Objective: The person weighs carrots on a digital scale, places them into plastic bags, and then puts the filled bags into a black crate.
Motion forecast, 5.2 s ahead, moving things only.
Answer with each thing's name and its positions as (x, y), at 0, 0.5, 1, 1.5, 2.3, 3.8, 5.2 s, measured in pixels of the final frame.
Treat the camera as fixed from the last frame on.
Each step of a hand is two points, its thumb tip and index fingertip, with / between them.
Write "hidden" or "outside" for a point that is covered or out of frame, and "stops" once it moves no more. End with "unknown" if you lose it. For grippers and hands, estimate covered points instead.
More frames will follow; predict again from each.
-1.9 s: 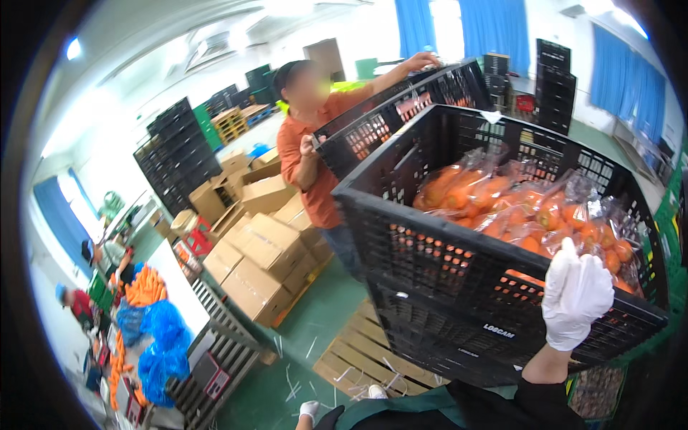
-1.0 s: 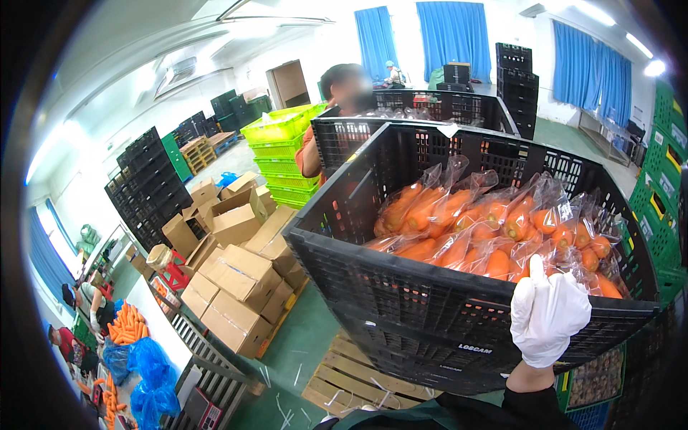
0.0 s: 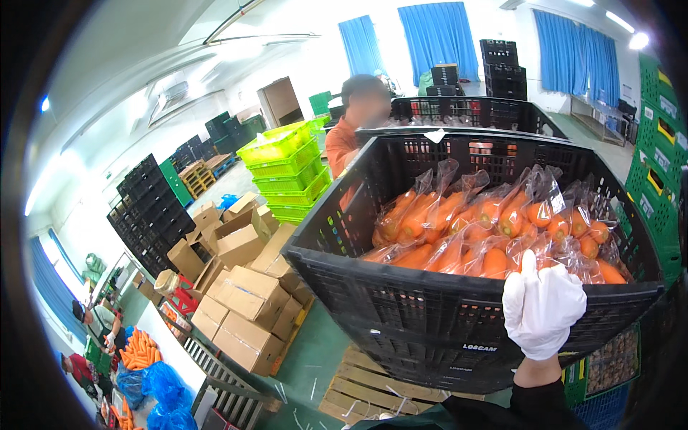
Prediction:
left hand: (360, 400)/(361, 400) (360, 409)/(360, 409) outside outside outside outside outside
right hand: (516, 280)/(528, 266) (520, 283)/(522, 276) (525, 267)/(537, 249) (542, 238)/(562, 249) (526, 219)/(544, 228) (556, 193)/(566, 189) (204, 406)/(190, 400)

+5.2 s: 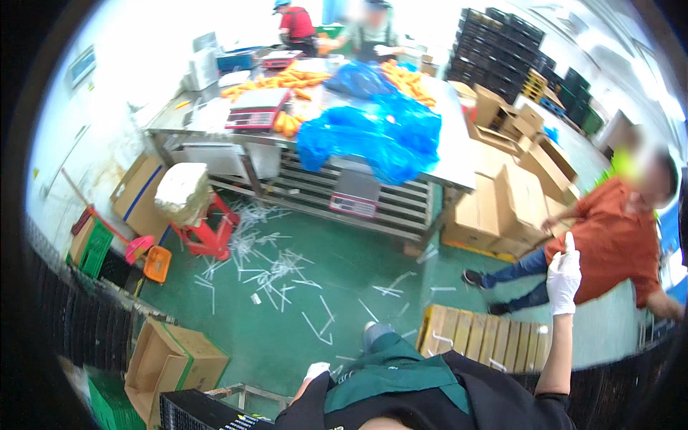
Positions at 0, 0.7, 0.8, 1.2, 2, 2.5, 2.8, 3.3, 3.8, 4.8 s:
black folding crate: (204, 413) hidden hidden hidden hidden hidden hidden hidden hidden outside
carrot: hidden (308, 95) (308, 95) (308, 95) (308, 95) (312, 101) (310, 97) (289, 92) (327, 107) hidden
carrot: hidden hidden hidden hidden (263, 79) (270, 87) (269, 88) (287, 97) (304, 98) hidden
left hand: (329, 371)/(327, 369) (282, 289)/(285, 288) (281, 280)/(285, 279) (217, 263)/(219, 265) (217, 133)/(220, 133) (265, 95)/(268, 91) (264, 95)/(268, 90) (279, 95)/(279, 92) (292, 106)/(294, 105) outside
right hand: (561, 252)/(569, 234) (305, 201)/(310, 201) (270, 217)/(275, 217) (242, 196)/(246, 196) (297, 100)/(300, 103) (317, 105)/(322, 104) (310, 102)/(317, 104) (294, 97)/(296, 102) (319, 117)/(332, 117) (176, 245)/(176, 244)

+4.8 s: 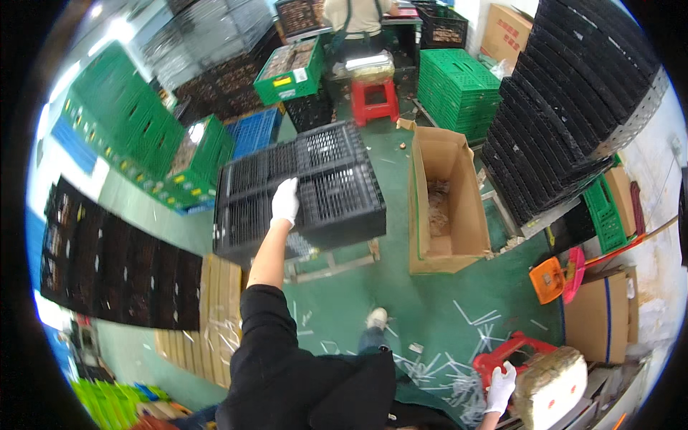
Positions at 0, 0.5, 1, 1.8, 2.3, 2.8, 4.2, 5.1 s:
black folding crate: (299, 185) (313, 189) (483, 255) (562, 390) (569, 392) (558, 380) (579, 388) (587, 415)
left hand: (292, 190)/(296, 179) (265, 174)/(270, 164) (419, 239)/(442, 211) (561, 378)/(567, 387) (601, 386)/(603, 393) (544, 357)/(547, 364) (601, 300)/(615, 299) unknown
right hand: (497, 371)/(503, 366) (475, 333)/(483, 332) (511, 395)/(509, 394) (528, 417)/(521, 416) (554, 380)/(553, 379) (541, 383)/(535, 389) outside unknown

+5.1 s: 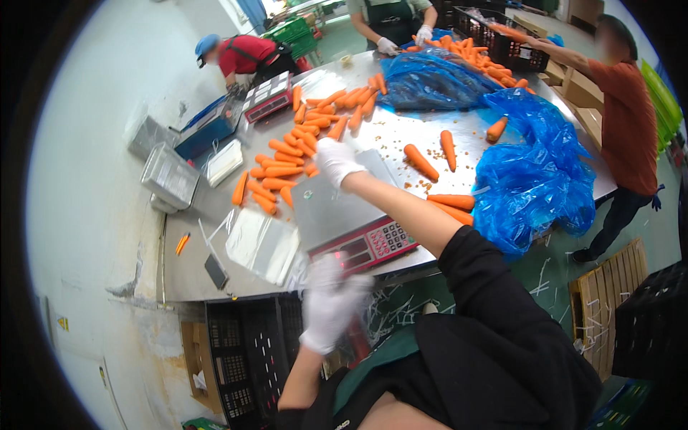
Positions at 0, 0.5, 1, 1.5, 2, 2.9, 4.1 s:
carrot: (448, 149) (442, 146) (431, 154) (429, 150) (271, 222) (353, 208) (339, 210)
carrot: (421, 162) (421, 162) (414, 161) (414, 154) (261, 223) (338, 216) (312, 204)
clear plastic bag: hidden hidden (259, 244) (260, 242) (262, 261) (317, 189) (323, 212)
left hand: (367, 292)/(356, 264) (429, 277)/(454, 271) (261, 267)/(260, 260) (240, 245)/(240, 243) (239, 263)/(239, 264) (334, 199)/(335, 195) (320, 245)/(307, 233)
right hand: (318, 154)/(319, 153) (435, 151)/(451, 153) (425, 172)/(439, 165) (426, 171)/(431, 174) (275, 242)/(273, 241) (367, 231)/(370, 218) (323, 142)/(336, 149)

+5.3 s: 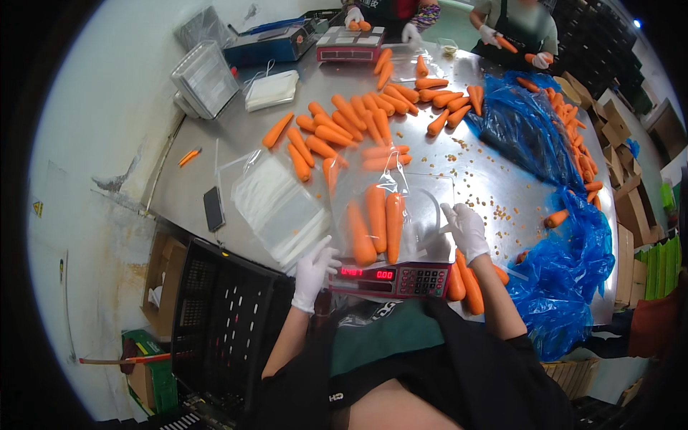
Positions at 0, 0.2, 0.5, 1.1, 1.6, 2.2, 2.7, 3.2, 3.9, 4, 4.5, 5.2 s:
carrot: (393, 226) (393, 225) (381, 181) (388, 186) (388, 188) (389, 187) (389, 190) (393, 208) (348, 209) (319, 209) (224, 313) hidden
carrot: (376, 217) (372, 217) (364, 178) (369, 188) (371, 190) (370, 190) (370, 195) (372, 206) (338, 208) (310, 208) (220, 312) hidden
carrot: (360, 234) (360, 235) (349, 185) (348, 192) (349, 193) (349, 193) (350, 197) (352, 200) (330, 213) (306, 210) (230, 328) hidden
clear plastic bag: (374, 210) (374, 214) (364, 184) (371, 220) (371, 222) (371, 220) (367, 203) (370, 211) (335, 214) (303, 219) (210, 310) (270, 290)
left hand: (332, 252)/(333, 242) (344, 247)/(346, 255) (333, 190)/(334, 197) (334, 281)/(331, 272) (404, 294)/(403, 286) (306, 368)/(312, 355) (332, 241)/(338, 245) (384, 231)/(389, 204) (335, 248)/(322, 237) (346, 262)/(332, 249) (211, 304)/(211, 307) (273, 287)/(275, 280)
right hand: (437, 209)/(445, 223) (411, 220)/(419, 244) (397, 186)/(396, 191) (415, 267)/(418, 284) (410, 276)/(415, 290) (429, 265)/(426, 252) (417, 230)/(415, 238) (415, 241)/(422, 247) (366, 230)/(356, 228) (337, 238)/(333, 238) (265, 227)/(268, 242) (372, 164)/(376, 172)

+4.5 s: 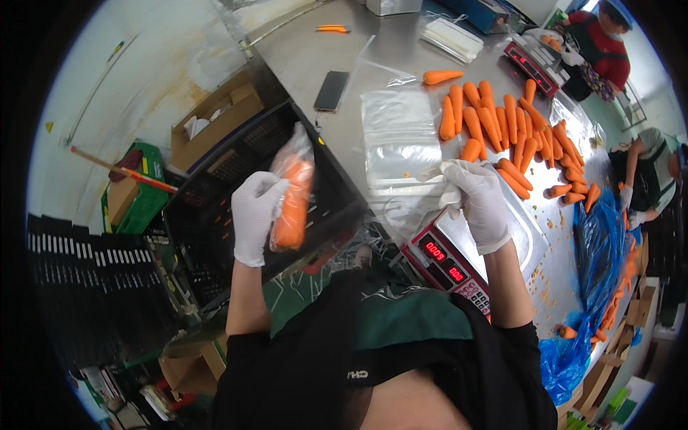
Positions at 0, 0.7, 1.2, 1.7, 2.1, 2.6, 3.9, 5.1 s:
clear plastic bag: (291, 193) (326, 202) (315, 207) (328, 203) (341, 198) stops
pair of carrots: (523, 153) (523, 153) (523, 148) (521, 228) (513, 240) (527, 230) (503, 217) (500, 215)
clear plastic bag: hidden (400, 141) (400, 141) (400, 141) (405, 152) (400, 147) (489, 215) (498, 207)
left hand: (288, 184)/(285, 187) (332, 198)/(337, 193) (325, 208)/(332, 203) (378, 170)/(381, 165) (401, 140)/(403, 134) (380, 127)/(382, 125) (423, 185)/(426, 174) (467, 242)/(481, 218)
right hand: (445, 169)/(430, 182) (513, 180)/(509, 188) (514, 161)/(517, 165) (511, 246)/(525, 244) (499, 256)/(516, 253) (508, 253)/(512, 250) (487, 233)/(507, 232) (558, 196)/(551, 204)

